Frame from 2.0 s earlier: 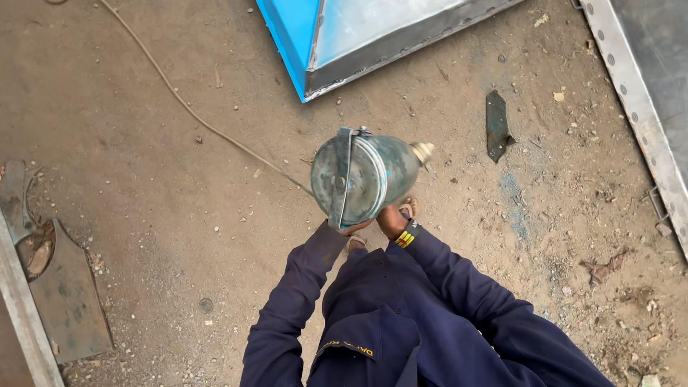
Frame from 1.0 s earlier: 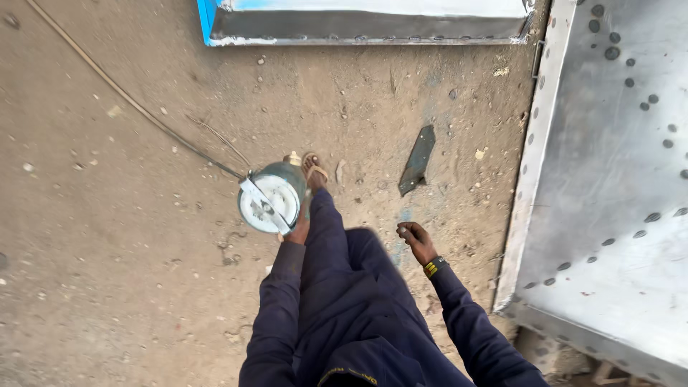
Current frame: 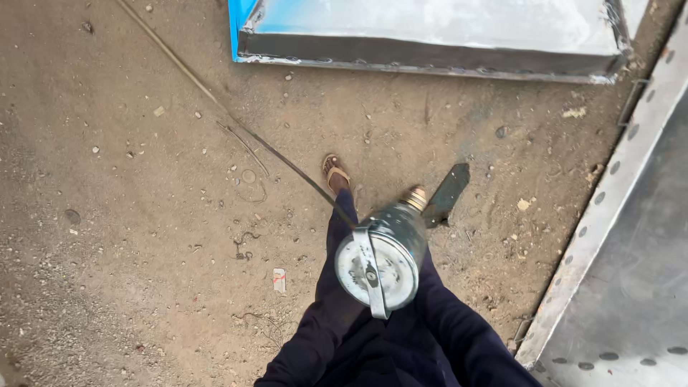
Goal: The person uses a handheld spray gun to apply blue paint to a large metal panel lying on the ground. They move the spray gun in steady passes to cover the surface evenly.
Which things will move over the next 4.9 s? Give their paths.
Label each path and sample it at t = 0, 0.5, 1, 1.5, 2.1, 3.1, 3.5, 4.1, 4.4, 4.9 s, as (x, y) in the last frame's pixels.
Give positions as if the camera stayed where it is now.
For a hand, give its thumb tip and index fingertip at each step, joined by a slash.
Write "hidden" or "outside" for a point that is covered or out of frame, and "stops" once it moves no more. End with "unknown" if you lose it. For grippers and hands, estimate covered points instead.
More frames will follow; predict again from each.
metal spray gun with paint cup: (385, 256) (486, 269) (551, 305) (407, 180) (383, 65) (471, 174) (435, 152) (456, 203) (401, 155) (472, 110)
long rubber air hose: (242, 127) (383, 164) (427, 192) (458, 216) (458, 179) (430, 124) (498, 182) (459, 161) (473, 174) (517, 156)
left hand: (382, 261)/(381, 250) (492, 283)/(488, 268) (567, 337)/(567, 319) (433, 210)/(441, 205) (433, 118)/(424, 111) (485, 194)/(475, 192) (474, 175)/(443, 170) (487, 219)/(477, 212) (425, 176)/(429, 170) (473, 127)/(474, 123)
right hand: (371, 253)/(375, 234) (458, 273)/(462, 263) (500, 294)/(503, 289) (429, 242)/(434, 238) (426, 239)/(435, 226) (512, 269)/(517, 263) (549, 283)/(550, 282) (543, 278)/(538, 278) (545, 265)/(541, 266) (551, 234)/(548, 235)

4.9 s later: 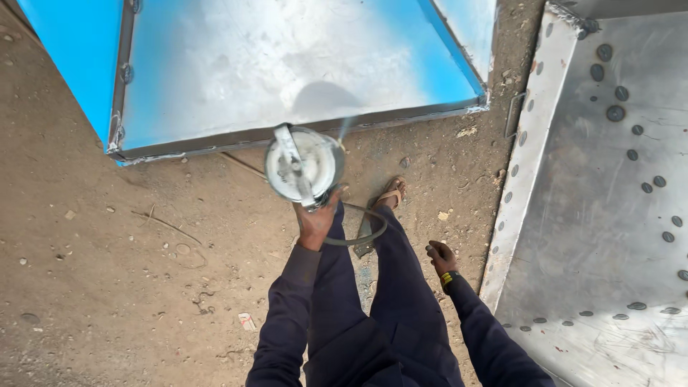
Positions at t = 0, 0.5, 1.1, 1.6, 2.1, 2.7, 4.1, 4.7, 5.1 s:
metal spray gun with paint cup: (305, 166) (151, 126) (269, 176) (207, 159) (276, 247) (334, 144) (339, 268) (379, 206) (337, 282)
long rubber air hose: (360, 209) (361, 175) (362, 208) (360, 177) (360, 199) (252, 250) (288, 251) (294, 253) (309, 252)
left hand: (307, 191)/(313, 175) (259, 140)/(243, 135) (322, 183)/(304, 169) (233, 173)/(253, 147) (327, 222)/(313, 213) (328, 166)/(310, 166) (364, 244)/(344, 250) (367, 219)/(353, 220) (363, 245)/(352, 248)
right hand: (423, 245)/(426, 238) (415, 242)/(416, 237) (416, 237)/(418, 231) (418, 232)/(418, 226) (422, 226)/(422, 219) (453, 210)/(454, 200) (479, 183)/(476, 173) (479, 181)/(478, 170) (473, 181)/(472, 171)

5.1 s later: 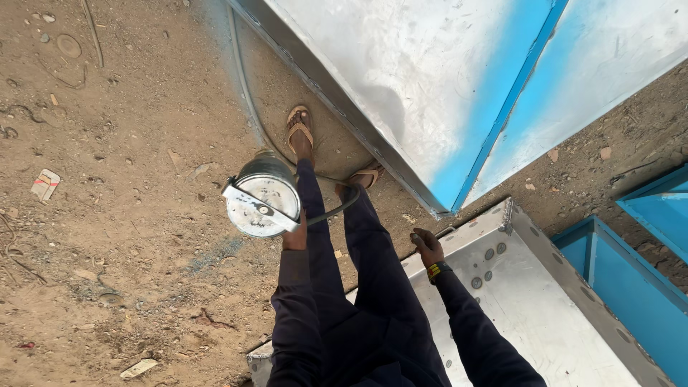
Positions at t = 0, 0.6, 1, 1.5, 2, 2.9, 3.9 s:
metal spray gun with paint cup: (263, 198) (384, 216) (295, 169) (410, 183) (336, 185) (459, 231) (367, 169)
long rubber air hose: (271, 145) (253, 134) (249, 116) (259, 127) (246, 120) (272, 114) (335, 49)
left hand: (326, 194)/(314, 186) (367, 204)/(358, 191) (323, 190)/(311, 183) (397, 176)/(384, 163) (347, 191)/(331, 174) (423, 212)/(422, 200) (377, 170)/(388, 147)
right hand: (412, 233)/(412, 226) (410, 232)/(412, 223) (406, 226)/(406, 220) (406, 231)/(406, 225) (401, 229)/(401, 223) (406, 229)/(408, 220) (394, 217)/(393, 213)

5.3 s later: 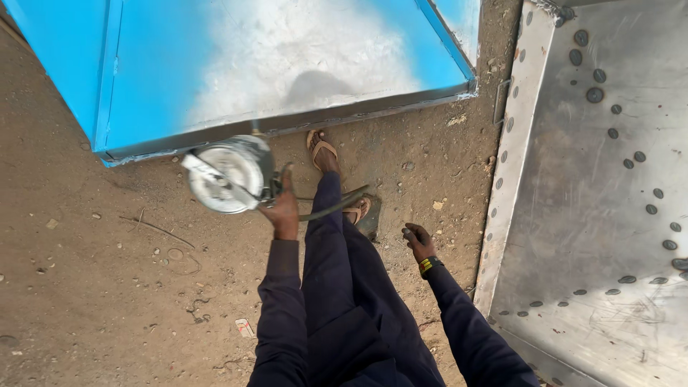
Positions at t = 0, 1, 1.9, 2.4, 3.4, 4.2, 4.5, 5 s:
metal spray gun with paint cup: (237, 174) (237, 164) (242, 201) (310, 213) (330, 214) (313, 208) (284, 230) (240, 222)
long rubber air hose: (349, 196) (350, 191) (322, 198) (278, 171) (291, 169) (294, 171) (320, 182) (310, 179)
left hand: (246, 194)/(268, 170) (261, 184)/(272, 169) (269, 214)/(272, 199) (331, 232)/(313, 216) (334, 226)/(320, 205) (309, 223)/(311, 205) (305, 234)/(287, 219) (271, 231)/(265, 218)
right hand: (403, 227)/(403, 220) (397, 245)/(397, 240) (383, 260)/(383, 255) (376, 256)/(377, 251) (367, 257)/(366, 252) (367, 258)/(367, 254) (367, 257)/(367, 251) (364, 248)/(365, 242)

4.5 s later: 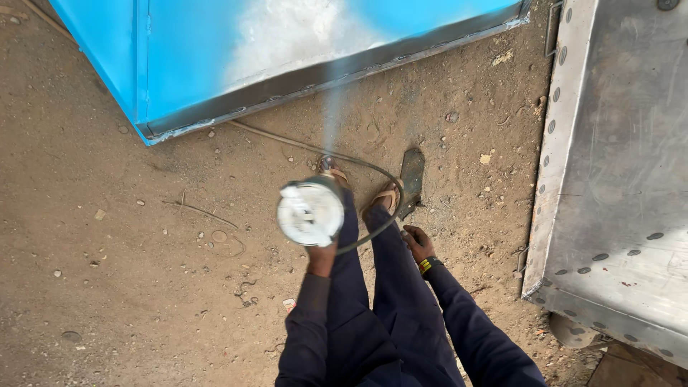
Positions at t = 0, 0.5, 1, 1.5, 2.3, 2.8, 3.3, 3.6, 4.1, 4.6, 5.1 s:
metal spray gun with paint cup: (312, 211) (267, 207) (275, 213) (311, 201) (340, 200) (230, 237) (378, 195) (316, 219) (353, 219) (301, 242) (292, 250)
long rubber air hose: (344, 157) (333, 154) (331, 146) (318, 153) (314, 145) (324, 148) (284, 150) (324, 144) (317, 151) (307, 165) (324, 163)
left hand: (333, 213)/(314, 199) (299, 213)/(291, 200) (288, 224)/(287, 208) (331, 212)/(321, 199) (329, 212)/(331, 192) (283, 214)/(276, 215) (375, 207)/(354, 191) (344, 219)/(320, 210) (364, 221)/(347, 213) (322, 240)/(306, 234) (299, 262)/(307, 236)
right hand: (402, 231)/(402, 225) (399, 222)/(399, 216) (402, 215)/(403, 209) (404, 215)/(407, 208) (407, 211)/(409, 204) (407, 211)/(409, 204) (410, 213)/(411, 205) (408, 212)/(410, 206) (417, 216)/(419, 207) (415, 216)/(417, 208) (419, 211)/(421, 203)

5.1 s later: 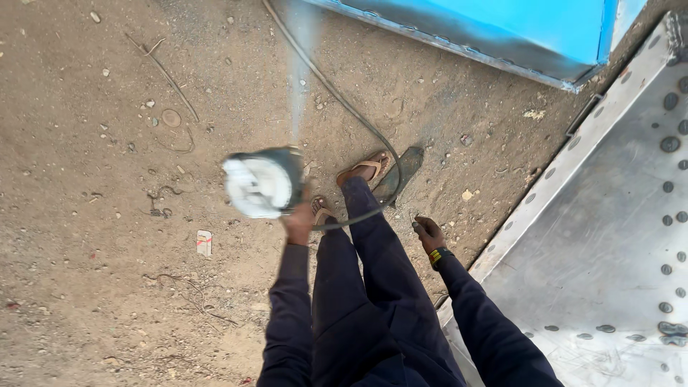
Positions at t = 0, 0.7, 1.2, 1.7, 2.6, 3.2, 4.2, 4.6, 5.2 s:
metal spray gun with paint cup: (265, 184) (210, 189) (283, 190) (249, 190) (322, 197) (282, 175) (403, 175) (478, 214) (476, 176)
long rubber air hose: (360, 118) (360, 127) (352, 132) (354, 133) (358, 127) (378, 134) (407, 117) (409, 117) (430, 94)
left hand: (270, 201)/(288, 179) (252, 191)/(254, 182) (269, 201)/(286, 183) (247, 209)/(266, 187) (310, 206)/(321, 193) (301, 200)/(306, 190) (433, 195)/(414, 183) (461, 218)/(456, 205) (474, 192)/(468, 174)
right hand: (412, 221)/(413, 214) (411, 218)/(413, 213) (388, 221)/(391, 215) (386, 222)/(387, 216) (391, 220)/(392, 214) (426, 224)/(425, 217) (472, 239)/(469, 232) (477, 240)/(474, 235) (481, 242)/(477, 236)

